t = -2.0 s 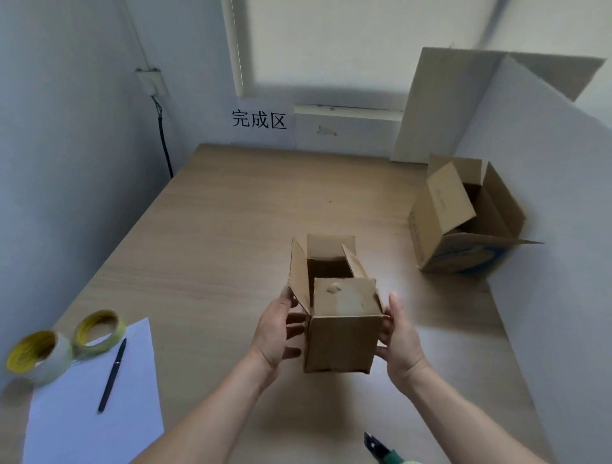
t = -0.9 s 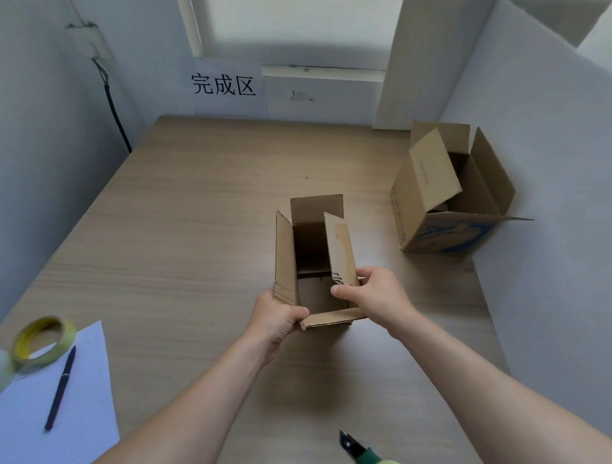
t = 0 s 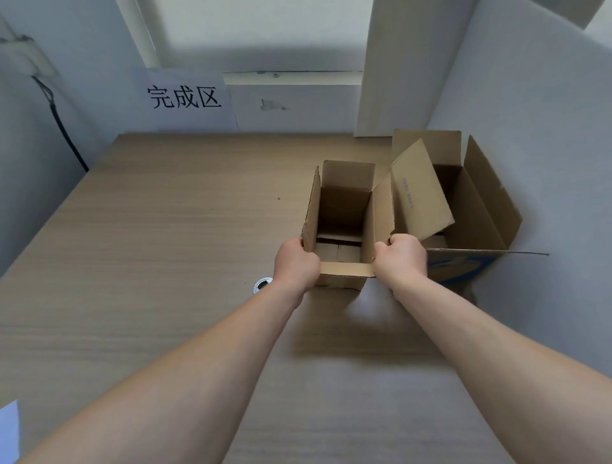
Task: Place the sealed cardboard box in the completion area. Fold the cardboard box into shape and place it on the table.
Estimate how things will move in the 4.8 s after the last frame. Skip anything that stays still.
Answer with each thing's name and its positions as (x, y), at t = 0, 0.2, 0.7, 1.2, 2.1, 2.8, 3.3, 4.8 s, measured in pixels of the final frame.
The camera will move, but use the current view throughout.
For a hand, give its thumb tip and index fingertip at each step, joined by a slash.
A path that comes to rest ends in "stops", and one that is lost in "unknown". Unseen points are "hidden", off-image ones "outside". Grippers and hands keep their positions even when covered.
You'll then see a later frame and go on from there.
small open cardboard box: (344, 230) (346, 221) (351, 217) stops
left hand: (305, 262)/(320, 255) (329, 251)/(331, 238) (285, 288)/(278, 264) outside unknown
right hand: (382, 242)/(379, 249) (387, 239)/(397, 232) (344, 298)/(355, 266) outside/(136, 444) unknown

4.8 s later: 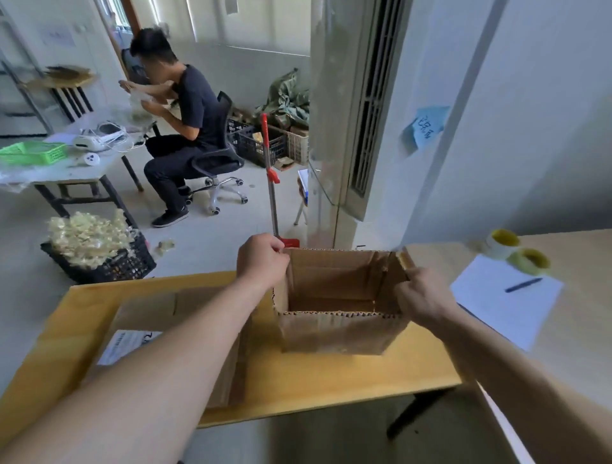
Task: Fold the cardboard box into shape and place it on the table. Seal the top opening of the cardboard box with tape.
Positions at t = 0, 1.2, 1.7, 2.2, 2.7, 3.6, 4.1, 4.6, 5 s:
cardboard box with shipping label: (341, 301) (359, 314) (366, 320) (465, 287) outside outside outside outside outside
left hand: (281, 254)/(285, 248) (355, 271)/(341, 288) (347, 293)/(346, 281) (440, 239)/(436, 226) outside/(611, 357) outside outside outside outside
right hand: (407, 292)/(400, 300) (382, 336)/(391, 334) (384, 326)/(416, 310) (552, 289)/(519, 295) outside outside outside outside outside

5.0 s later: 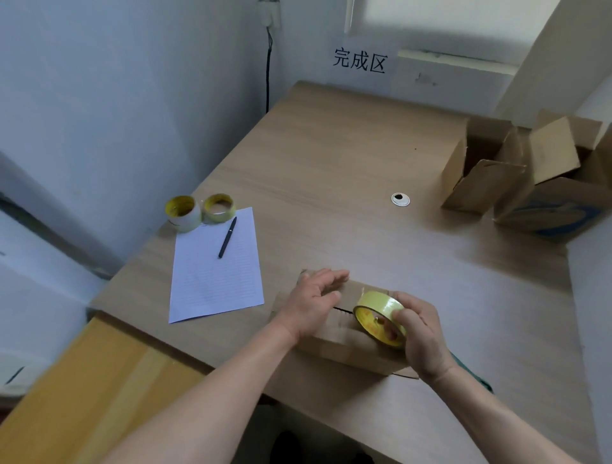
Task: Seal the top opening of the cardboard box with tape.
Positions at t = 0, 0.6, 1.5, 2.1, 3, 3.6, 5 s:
yellowish roll of clear tape: (381, 319) (374, 322) (359, 306) (332, 299) (355, 301) (428, 340) (429, 363)
left hand: (338, 296)/(349, 274) (344, 306)/(351, 305) (304, 280)/(302, 299) (285, 284)/(282, 306) (308, 275)/(315, 266) (309, 274)/(314, 266) (410, 369)/(383, 305)
right hand: (391, 313)/(385, 328) (381, 316)/(382, 329) (367, 308)/(368, 299) (334, 310)/(337, 285) (361, 292)/(370, 301) (404, 312)/(438, 322) (400, 327)/(401, 294)

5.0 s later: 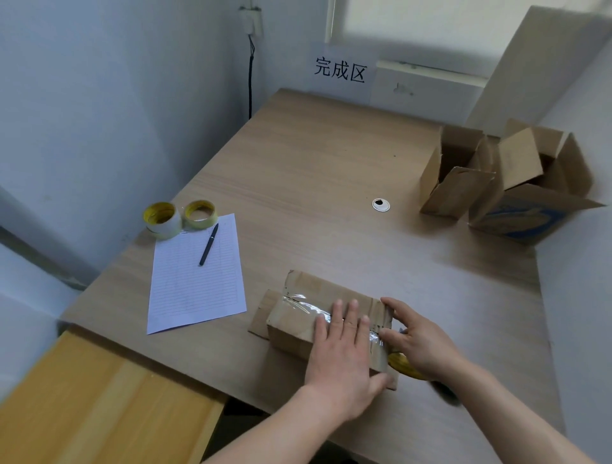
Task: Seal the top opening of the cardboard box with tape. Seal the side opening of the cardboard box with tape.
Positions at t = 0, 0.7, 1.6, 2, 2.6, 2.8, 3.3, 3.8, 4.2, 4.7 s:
cardboard box with shipping label: (325, 323) (362, 288) stops
yellowish roll of clear tape: (409, 365) (338, 354) (335, 364) (333, 362) (333, 364) (334, 365) (335, 363) (334, 365) (307, 391) (344, 383)
green utility knife: (445, 392) hidden hidden (425, 359) (386, 357) (380, 350) (459, 396) (441, 370) stops
left hand: (390, 370)/(364, 309) (338, 321)/(360, 315) (342, 334)/(344, 343) (340, 334)/(342, 345) (343, 332)/(346, 345) (344, 330)/(343, 347) (343, 327)/(338, 346) (339, 329)/(335, 348) (326, 359)/(320, 362) (339, 341)/(356, 345)
right hand: (380, 330)/(381, 297) (374, 321)/(377, 282) (354, 303)/(370, 292) (431, 384)/(438, 358) (391, 366)/(388, 347) (383, 358)/(381, 344) (460, 426)/(471, 406) (335, 324)/(338, 292) (338, 321)/(341, 294) (353, 355)/(364, 325)

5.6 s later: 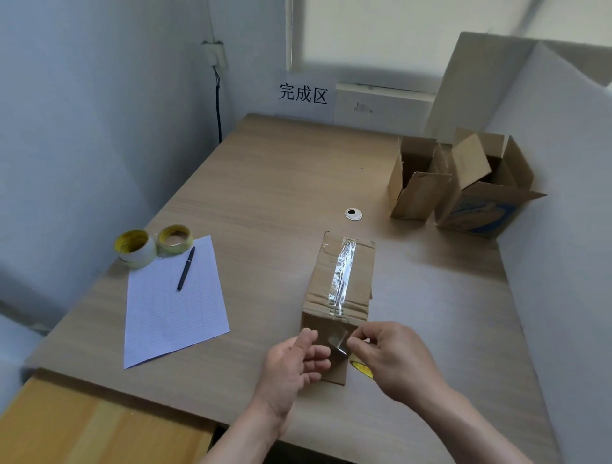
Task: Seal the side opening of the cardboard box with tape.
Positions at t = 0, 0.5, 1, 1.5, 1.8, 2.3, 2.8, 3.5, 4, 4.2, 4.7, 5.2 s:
yellowish roll of clear tape: (364, 364) (358, 374) (387, 327) (376, 326) (373, 324) (377, 328) (402, 310) (411, 303) (414, 304) (415, 304) (416, 303) (408, 309)
green utility knife: (423, 361) (423, 361) (423, 361) (423, 361) (423, 361) (423, 361) (423, 361) (437, 385) (403, 371) (398, 366) (437, 381) (454, 393)
left hand: (317, 325)/(324, 339) (328, 336)/(326, 352) (307, 304)/(306, 319) (304, 306)/(300, 315) (329, 314)/(322, 267) (348, 330)/(373, 298) (385, 327)/(389, 299) (391, 315)/(396, 309) (396, 320)/(398, 312) (398, 321)/(399, 313) (399, 319)/(400, 311) (401, 307)/(403, 299)
right hand: (351, 335)/(352, 349) (343, 360)/(338, 335) (364, 318)/(374, 299) (354, 325)/(367, 313) (359, 324)/(366, 309) (362, 331)/(367, 310) (392, 321)/(408, 322) (437, 405)/(434, 392) (387, 377)/(392, 352) (383, 372)/(388, 348) (437, 398)/(445, 384) (400, 314)/(399, 294)

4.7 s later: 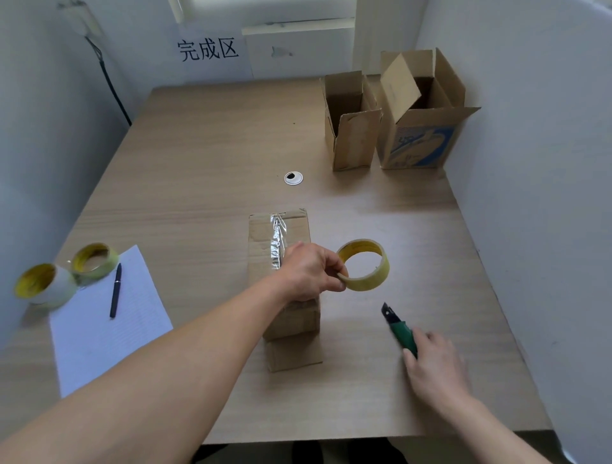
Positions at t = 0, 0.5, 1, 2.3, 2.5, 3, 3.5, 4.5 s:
cardboard box with shipping label: (284, 276) (284, 276) (281, 274) (282, 267) (287, 266) (259, 258) (263, 263) (258, 270)
yellowish roll of clear tape: (362, 265) (355, 273) (340, 280) (322, 262) (347, 274) (384, 275) (381, 286) (341, 309)
green utility knife: (403, 333) (417, 345) (417, 345) (417, 345) (417, 345) (417, 345) hidden hidden
left hand: (348, 286)/(347, 278) (348, 273)/(349, 263) (326, 303)/(336, 265) (276, 280)/(249, 256) (313, 265)/(276, 247) (247, 272)/(260, 241) (321, 261)/(293, 229) (291, 318)/(305, 252)
right hand: (405, 349)/(412, 332) (346, 283)/(342, 261) (342, 291)/(338, 292) (322, 257)/(325, 264) (353, 256)/(353, 261) (386, 255)/(389, 268) (385, 268)/(389, 275) (336, 287)/(347, 295)

